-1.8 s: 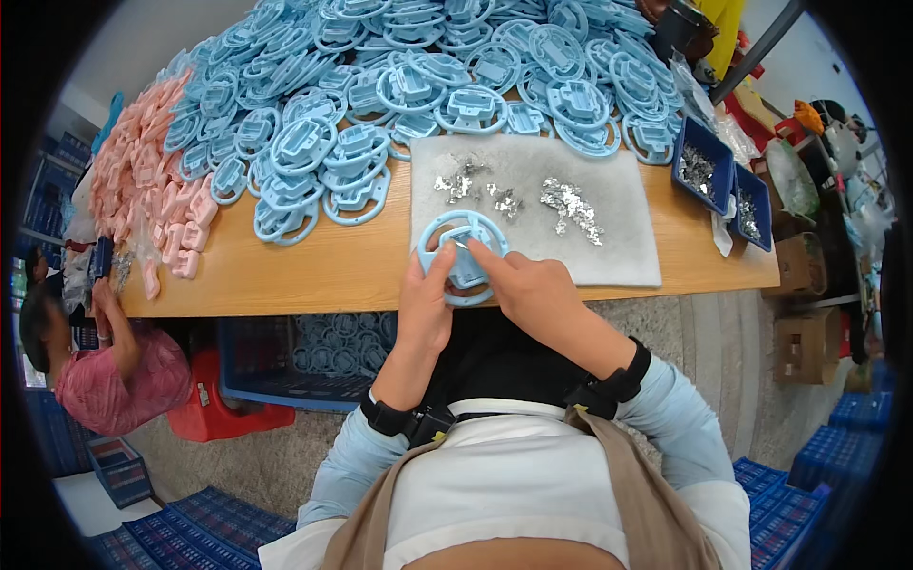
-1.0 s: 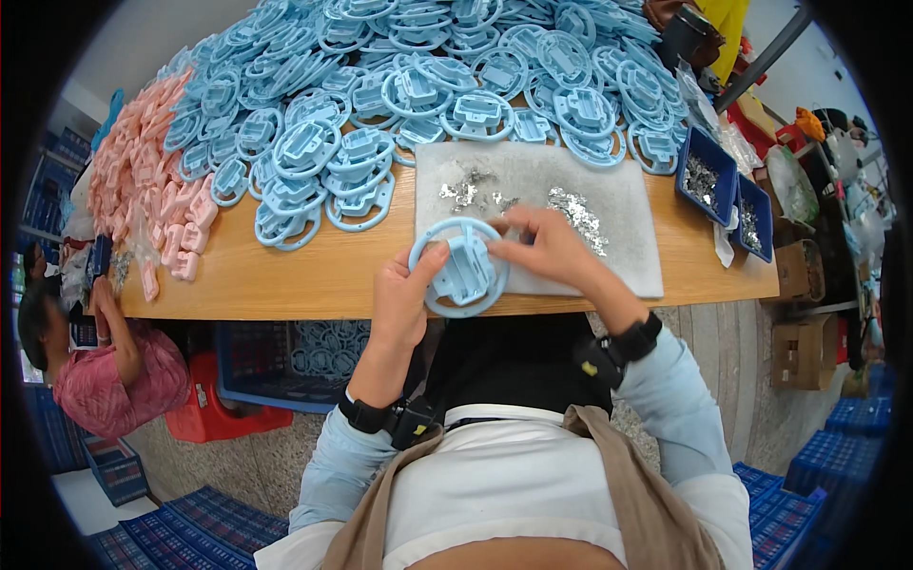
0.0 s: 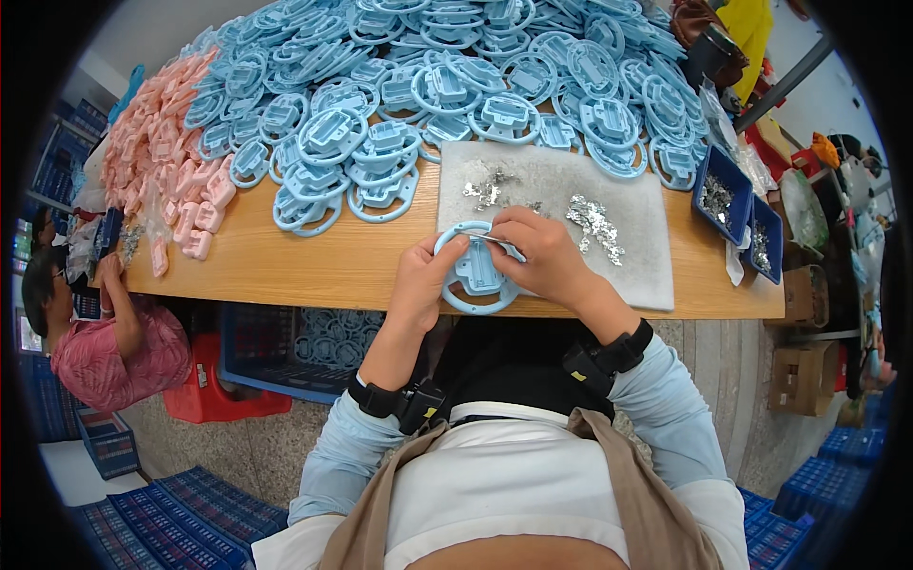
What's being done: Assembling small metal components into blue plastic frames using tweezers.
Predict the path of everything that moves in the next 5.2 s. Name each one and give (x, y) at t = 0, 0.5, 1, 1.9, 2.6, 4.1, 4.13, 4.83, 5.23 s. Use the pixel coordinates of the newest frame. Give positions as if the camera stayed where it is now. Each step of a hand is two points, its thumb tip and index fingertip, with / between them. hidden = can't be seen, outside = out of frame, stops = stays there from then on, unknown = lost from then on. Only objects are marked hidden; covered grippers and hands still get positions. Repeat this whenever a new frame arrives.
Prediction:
light blue round plastic frame: (478, 268) (479, 268) (480, 271) (298, 373) hidden hidden hidden hidden hidden
light blue round plastic frame: (331, 134) (331, 134) (331, 134) (331, 134) (331, 132) (452, 268) stops
thin metal tool with dark handle: (495, 241) (493, 246) (515, 235) (465, 265) (505, 191) (470, 244) (470, 243) (480, 230) (475, 231)
left hand: (464, 239)/(472, 236) (470, 242)/(473, 238) (466, 247)/(468, 240) (273, 356)/(272, 349) (333, 125)/(293, 110) (449, 255)/(445, 241) (449, 255)/(445, 242) (448, 240)/(451, 241) (451, 254)/(452, 244)
right hand: (495, 249)/(495, 239) (496, 256)/(491, 240) (494, 252)/(493, 223) (432, 282)/(422, 255) (510, 206)/(509, 203) (473, 250)/(471, 240) (474, 251)/(470, 240) (472, 249)/(465, 238) (470, 250)/(463, 237)

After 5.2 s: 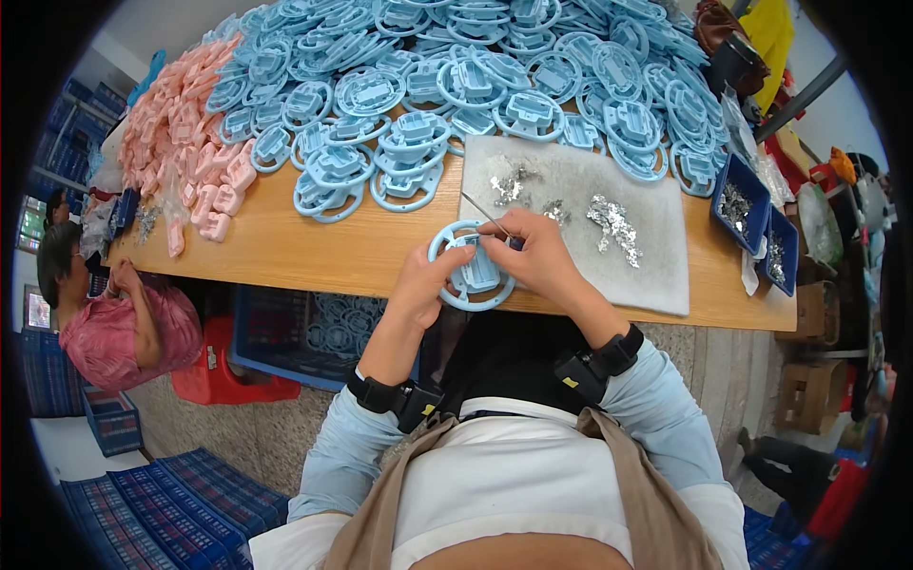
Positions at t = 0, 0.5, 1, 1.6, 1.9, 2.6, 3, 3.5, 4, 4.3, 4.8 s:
light blue round plastic frame: (472, 265) (473, 266) (471, 268) (469, 268) (485, 267) (500, 260) (500, 266) stops
thin metal tool with dark handle: (496, 225) (490, 223) (510, 235) (534, 251) (547, 259) (611, 244) (543, 232) (490, 241) (491, 260) (495, 264) (498, 258)
left hand: (472, 247)/(473, 238) (471, 250)/(473, 242) (467, 251)/(470, 245) (464, 255)/(467, 249) (467, 252)/(475, 247) (478, 239)/(480, 235) (490, 252)/(485, 240) (493, 265)/(484, 247) (488, 257)/(486, 241) stops
right hand: (491, 244)/(484, 231) (485, 242)/(480, 233) (513, 288)/(490, 252) (502, 294)/(480, 254) (528, 274)/(527, 243) (598, 250)/(609, 251) (536, 249)/(540, 242) (513, 257)/(513, 246) (515, 271)/(503, 242) (516, 275)/(505, 239) (533, 291)/(514, 253)

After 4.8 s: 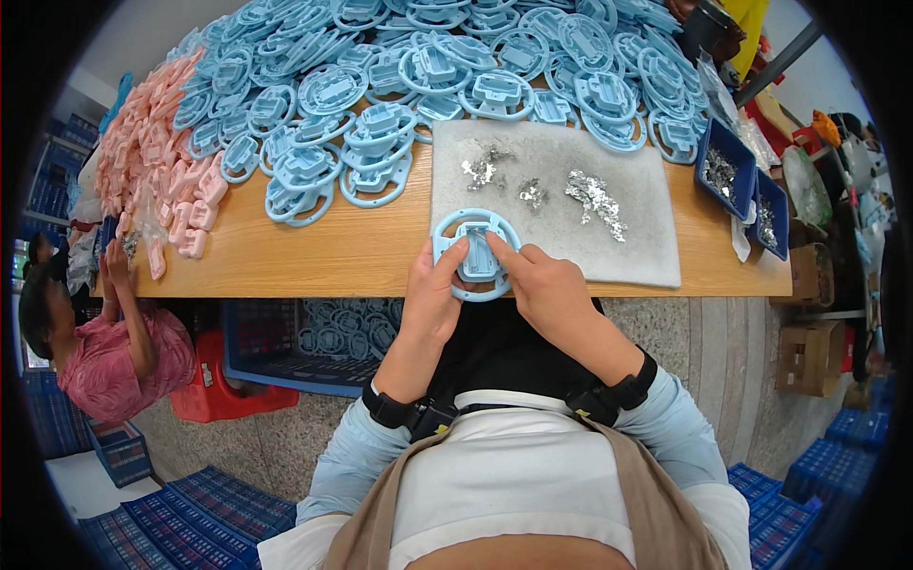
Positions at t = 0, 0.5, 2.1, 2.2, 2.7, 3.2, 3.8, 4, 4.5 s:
light blue round plastic frame: (476, 255) (477, 256) (481, 278) (476, 271) (467, 265) (471, 266) (475, 275) (474, 275) (504, 274)
thin metal tool with dark handle: (476, 244) (478, 238) (531, 247) (561, 231) (586, 192) (564, 208) (557, 218) (578, 214) (560, 200)
left hand: (462, 239)/(464, 227) (462, 243)/(464, 229) (471, 245)/(477, 246) (461, 240)/(467, 241) (448, 235)/(458, 237) (453, 236)/(462, 238) (460, 242)/(461, 234) (460, 244)/(459, 233) (505, 246)/(506, 237)
right hand: (515, 275)/(492, 237) (513, 285)/(488, 239) (523, 260)/(513, 247) (539, 229)/(533, 221) (583, 198)/(577, 190) (563, 218)/(560, 206) (565, 226)/(559, 216) (577, 225)/(570, 217) (545, 225)/(547, 222)

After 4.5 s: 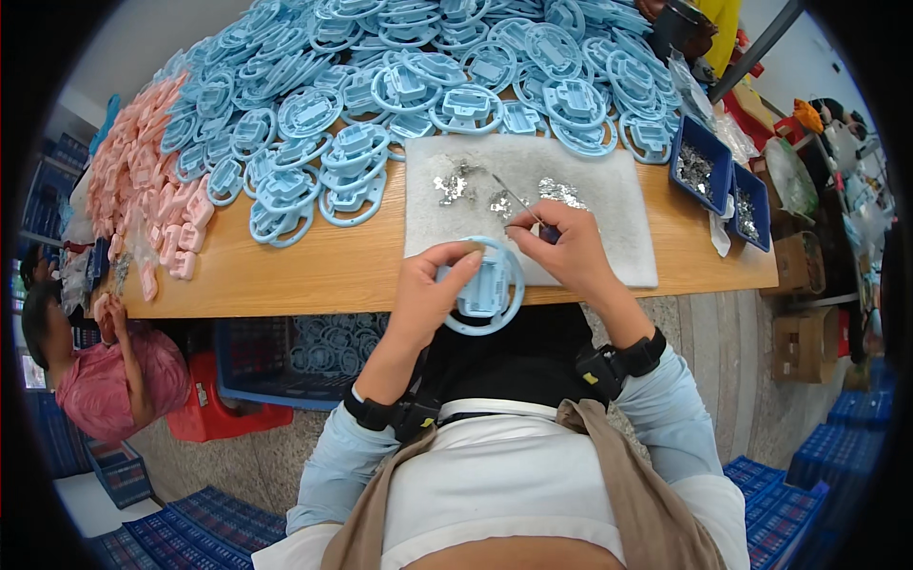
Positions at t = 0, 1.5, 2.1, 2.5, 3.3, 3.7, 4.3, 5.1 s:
light blue round plastic frame: (478, 285) (471, 286) (434, 303) (382, 362) hidden hidden hidden hidden
light blue round plastic frame: (290, 187) (290, 187) (290, 187) (290, 187) (286, 180) (362, 243) (402, 227) (442, 282)
thin metal tool with dark handle: (529, 209) (505, 238) (464, 244) (404, 333) (482, 268) (480, 236) (489, 274) (573, 217)
left hand: (477, 258)/(479, 248) (460, 255)/(455, 230) (417, 285)/(435, 283) (365, 346)/(374, 338) (292, 181)/(254, 166) (342, 237)/(319, 206) (406, 249)/(409, 225) (434, 272)/(439, 258)
right hand: (516, 235)/(518, 231) (488, 262)/(486, 245) (445, 287)/(450, 257) (396, 352)/(387, 319) (477, 281)/(475, 276) (446, 250)/(443, 222) (459, 269)/(460, 260) (549, 217)/(548, 209)

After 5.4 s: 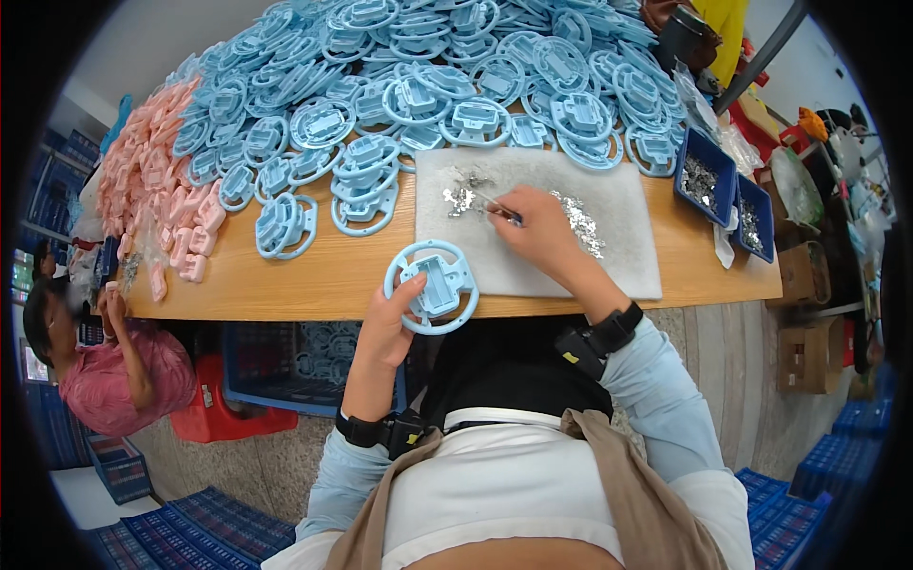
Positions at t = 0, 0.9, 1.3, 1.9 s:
light blue round plastic frame: (432, 286) (443, 285) (442, 300) (442, 307)
thin metal tool with dark handle: (502, 209) (465, 175) (458, 237) (450, 268)
left hand: (419, 277)/(424, 264) (443, 275)/(449, 265) (437, 284)/(443, 267) (429, 284)/(440, 276)
right hand: (496, 217)/(493, 208) (467, 195)/(470, 186) (460, 260)/(458, 250) (457, 284)/(444, 271)

